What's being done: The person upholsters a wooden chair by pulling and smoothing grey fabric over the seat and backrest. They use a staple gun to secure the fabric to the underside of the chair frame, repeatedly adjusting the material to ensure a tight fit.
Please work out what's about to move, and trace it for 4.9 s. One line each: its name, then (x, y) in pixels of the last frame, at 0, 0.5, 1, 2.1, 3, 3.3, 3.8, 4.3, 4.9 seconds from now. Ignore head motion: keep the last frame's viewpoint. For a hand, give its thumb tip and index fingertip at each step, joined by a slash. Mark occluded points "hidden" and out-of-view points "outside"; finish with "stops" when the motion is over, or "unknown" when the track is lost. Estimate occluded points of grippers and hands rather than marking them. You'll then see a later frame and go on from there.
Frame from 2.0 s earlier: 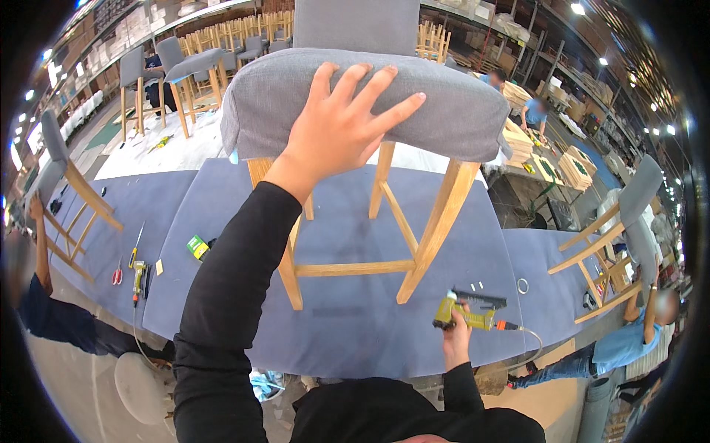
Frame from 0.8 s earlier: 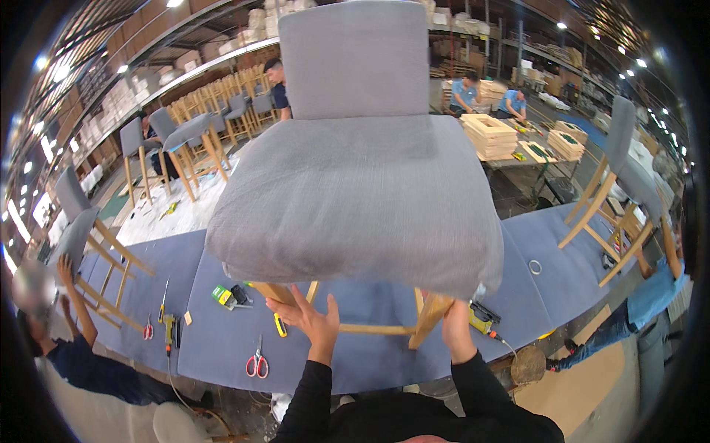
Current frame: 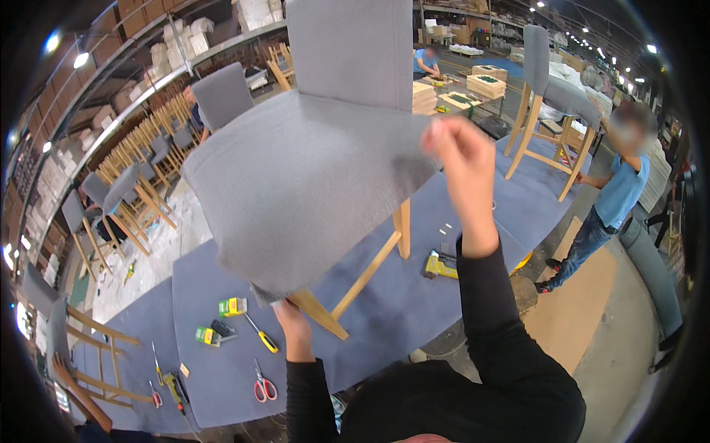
wooden chair with grey fabric upholstery: (316, 177) (324, 182) (309, 178) (300, 181) (306, 173) (313, 168) (305, 175) (315, 182) (301, 174)
left hand: (272, 286)/(287, 276) (289, 286)/(288, 273) (302, 281)/(296, 272) (305, 286)/(317, 308) (381, 146)/(354, 126) (366, 261)/(360, 277) (305, 277)/(316, 301) (311, 285)/(309, 301) (263, 271)/(274, 279)
right hand: (433, 131)/(426, 136) (422, 119)/(424, 125) (423, 119)/(421, 133) (416, 110)/(427, 131) (412, 114)/(422, 136) (422, 112)/(429, 133) (428, 110)/(426, 124) (433, 110)/(427, 120) (418, 119)/(421, 138)

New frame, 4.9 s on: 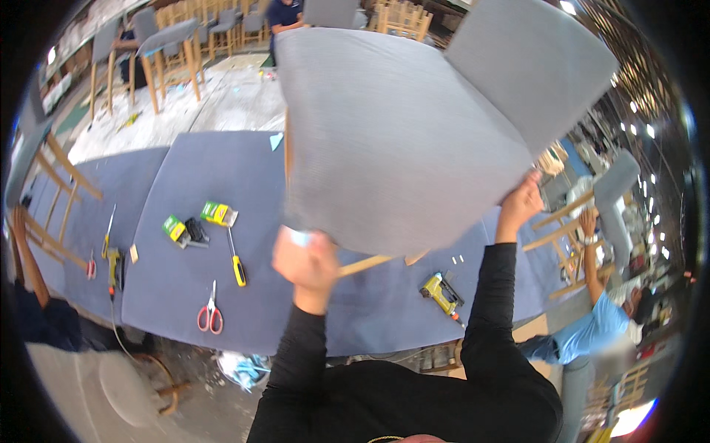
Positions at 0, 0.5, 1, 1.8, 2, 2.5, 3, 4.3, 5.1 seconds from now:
wooden chair with grey fabric upholstery: (410, 144) (418, 136) (443, 147) (401, 147) (406, 149) (392, 148) (382, 140) (386, 139) (410, 141)
right hand: (532, 173)/(517, 187) (502, 169)/(498, 172) (506, 168)/(497, 175) (509, 158)/(502, 160) (512, 162)/(500, 172) (503, 160)/(490, 173) (520, 167)/(509, 158) (522, 170)/(513, 162) (507, 165)/(498, 174)

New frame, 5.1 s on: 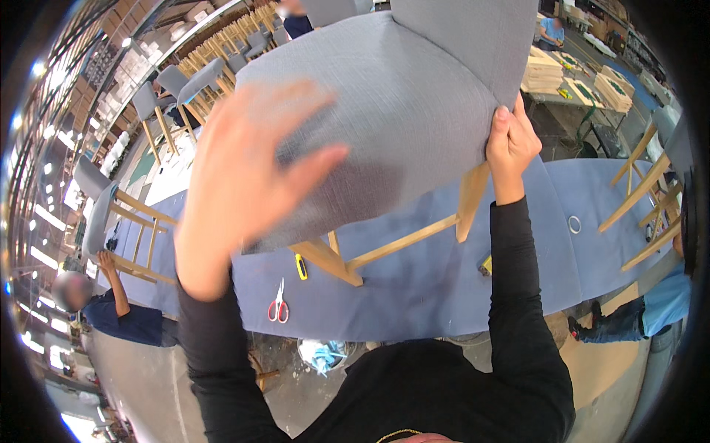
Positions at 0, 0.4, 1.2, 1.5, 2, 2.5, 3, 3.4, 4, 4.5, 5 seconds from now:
wooden chair with grey fabric upholstery: (372, 122) (378, 135) (347, 123) (346, 115) (383, 109) (346, 130) (353, 118) (356, 117) (364, 124) (372, 125) (401, 131)
left hand: (330, 154)/(321, 100) (354, 151)/(361, 62) (421, 218)/(421, 198) (414, 173)/(426, 196) (369, 248)/(372, 263) (294, 238)/(294, 262) (312, 237)/(309, 248) (315, 238)/(309, 260) (317, 248)/(309, 262) (259, 266)/(238, 272) (382, 175)/(396, 73)
right hand: (498, 108)/(499, 122) (491, 106)/(491, 114) (502, 105)/(501, 118) (514, 106)/(515, 128) (533, 105)/(523, 111) (534, 98)/(526, 119) (534, 97)/(525, 119) (538, 101)/(529, 121) (542, 106)/(529, 121) (515, 104)/(514, 123) (498, 103)/(500, 115)

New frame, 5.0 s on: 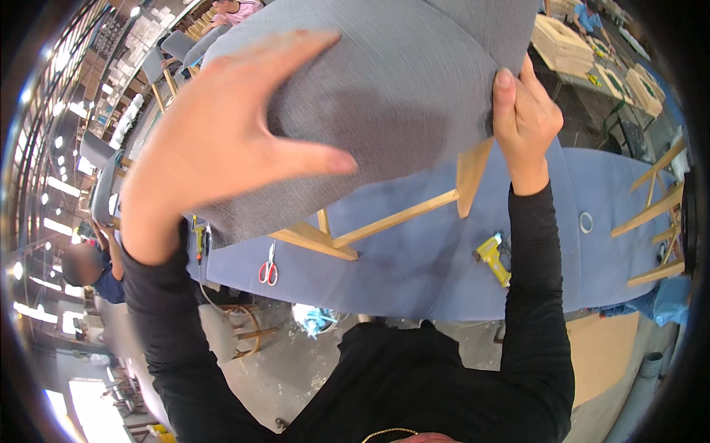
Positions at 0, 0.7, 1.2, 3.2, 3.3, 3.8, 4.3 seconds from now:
wooden chair with grey fabric upholstery: (355, 100) (362, 137) (395, 103) (334, 51) (340, 50) (333, 37) (322, 45)
yellow pneumatic staple gun: (494, 258) (494, 258) (494, 258) (470, 165) (459, 152) (394, 124) (432, 164)
left hand: (317, 155)/(334, 30) (387, 122)/(433, 47) (394, 134)/(443, 48) (334, 37)/outside (336, 36)/outside (322, 33)/outside (331, 44)/outside
right hand: (500, 71)/(506, 88) (508, 151)/(522, 146) (412, 136)/(397, 102) (473, 164)/(475, 138) (441, 146)/(455, 113) (375, 127)/(376, 114) (413, 154)/(428, 125)

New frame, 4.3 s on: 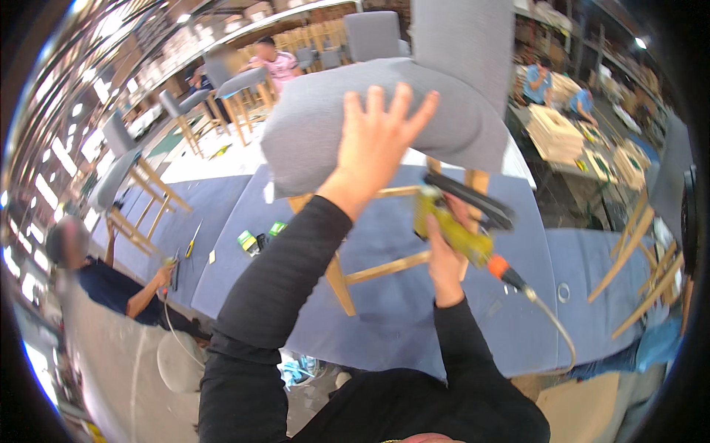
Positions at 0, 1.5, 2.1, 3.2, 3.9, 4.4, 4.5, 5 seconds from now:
wooden chair with grey fabric upholstery: (394, 127) (329, 169) (339, 172) (385, 165) (362, 192) (390, 168) (393, 177) (329, 162)
yellow pneumatic staple gun: (457, 221) (438, 341) stops
left hand: (398, 127)/(436, 95) (290, 232)/(293, 248) (297, 234)/(300, 244) (291, 240)/(304, 242) (326, 299)/(341, 296) (273, 174)/(295, 175) (276, 180)/(302, 184) (239, 237)/(264, 236)
right hand: (433, 220)/(448, 200) (318, 249)/(314, 265) (323, 254)/(323, 263) (321, 259)/(322, 269) (462, 222)/(471, 174) (379, 334)/(406, 315) (366, 342)/(402, 325) (407, 279)/(433, 264)

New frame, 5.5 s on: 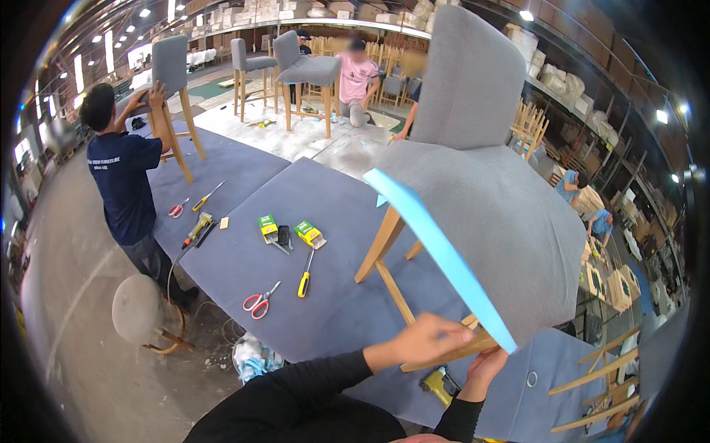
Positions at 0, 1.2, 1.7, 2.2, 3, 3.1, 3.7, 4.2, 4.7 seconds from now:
wooden chair with grey fabric upholstery: (483, 227) (468, 248) (464, 255) (469, 253) (466, 242) (469, 244) (478, 247) (492, 253) (483, 253)
left hand: (459, 327)/(460, 327) (367, 232)/(348, 226) (370, 231)/(352, 238) (367, 228)/(366, 242) (352, 223)/(338, 242) (351, 225)/(338, 243) (334, 211)/(332, 227) (321, 203)/(321, 220) (314, 201)/(321, 209)
right hand: (506, 335)/(500, 320) (518, 353)/(515, 341) (520, 348)/(515, 336) (525, 352)/(523, 339) (540, 241)/(549, 231) (587, 249)/(587, 237) (484, 336)/(495, 325) (531, 334)/(573, 295) (536, 346)/(563, 309)

